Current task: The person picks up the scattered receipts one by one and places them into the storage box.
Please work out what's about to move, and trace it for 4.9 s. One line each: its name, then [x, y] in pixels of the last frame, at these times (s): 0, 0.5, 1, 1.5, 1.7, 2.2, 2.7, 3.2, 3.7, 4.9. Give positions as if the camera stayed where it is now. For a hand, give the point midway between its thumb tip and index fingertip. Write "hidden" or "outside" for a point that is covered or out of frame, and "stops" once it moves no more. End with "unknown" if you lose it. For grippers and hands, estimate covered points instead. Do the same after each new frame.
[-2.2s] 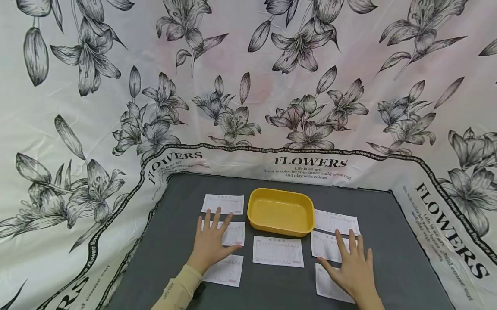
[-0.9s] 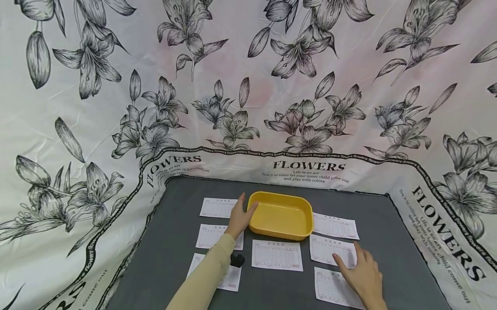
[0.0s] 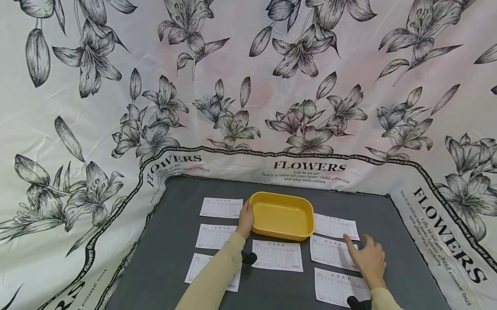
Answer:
white paper receipt: [335, 226] [335, 226] [335, 226] [335, 226] [336, 227] [335, 228] [333, 228] [338, 223] [344, 210] [332, 204]
right hand: [357, 235] [360, 227] [356, 226] [355, 226] [355, 226] [353, 224] [356, 226] [361, 225] [369, 216] [358, 209]

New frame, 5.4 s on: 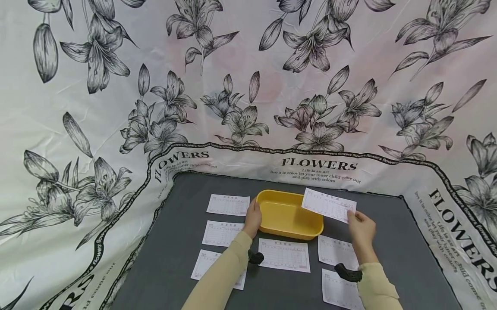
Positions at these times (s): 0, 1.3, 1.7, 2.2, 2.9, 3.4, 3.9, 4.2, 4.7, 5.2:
white paper receipt: [329, 206] [294, 211] [291, 215] [289, 219] [282, 222] stops
right hand: [356, 211] [318, 209] [315, 211] [310, 217] [320, 210] [341, 220] [362, 231] [367, 240] [368, 250] [366, 254]

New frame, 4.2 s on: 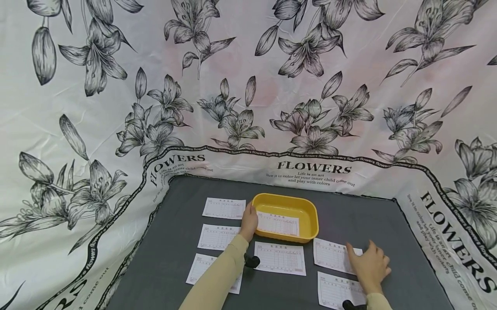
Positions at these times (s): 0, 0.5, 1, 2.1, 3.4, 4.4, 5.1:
white paper receipt: [337, 257] [337, 257] [338, 258] [337, 257] [350, 225] [305, 218] [291, 220]
right hand: [362, 242] [363, 252] [361, 256] [363, 254] [379, 230] [332, 217] [315, 215]

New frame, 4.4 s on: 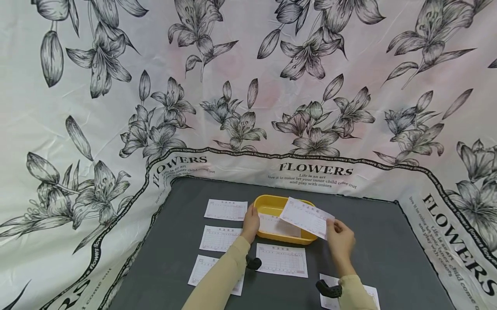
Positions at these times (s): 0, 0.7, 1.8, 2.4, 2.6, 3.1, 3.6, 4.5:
white paper receipt: [307, 219] [293, 221] [289, 225] stops
right hand: [333, 219] [317, 216] [313, 218] [313, 216] [317, 216] [329, 227] [355, 251] [377, 290]

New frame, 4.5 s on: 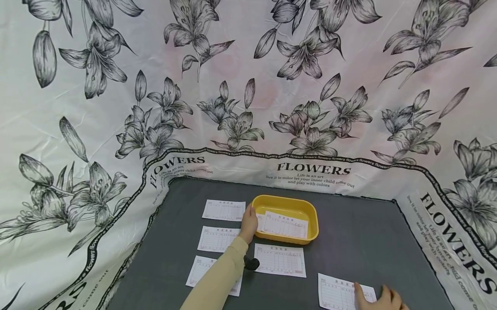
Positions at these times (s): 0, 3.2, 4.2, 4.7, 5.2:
white paper receipt: [346, 294] hidden [333, 236] [314, 225] [306, 223]

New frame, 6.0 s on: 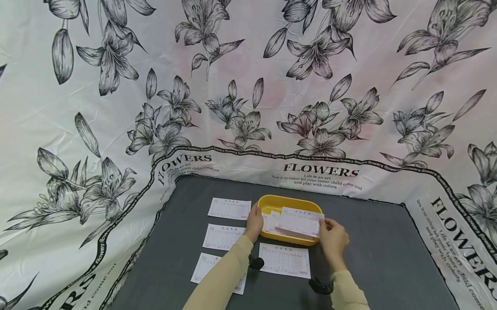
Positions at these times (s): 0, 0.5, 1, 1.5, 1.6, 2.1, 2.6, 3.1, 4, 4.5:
white paper receipt: [301, 222] [294, 224] [290, 224] stops
right hand: [325, 218] [317, 219] [315, 219] [316, 218] [317, 217] [325, 220] [332, 231] [322, 248] [309, 252] [307, 252]

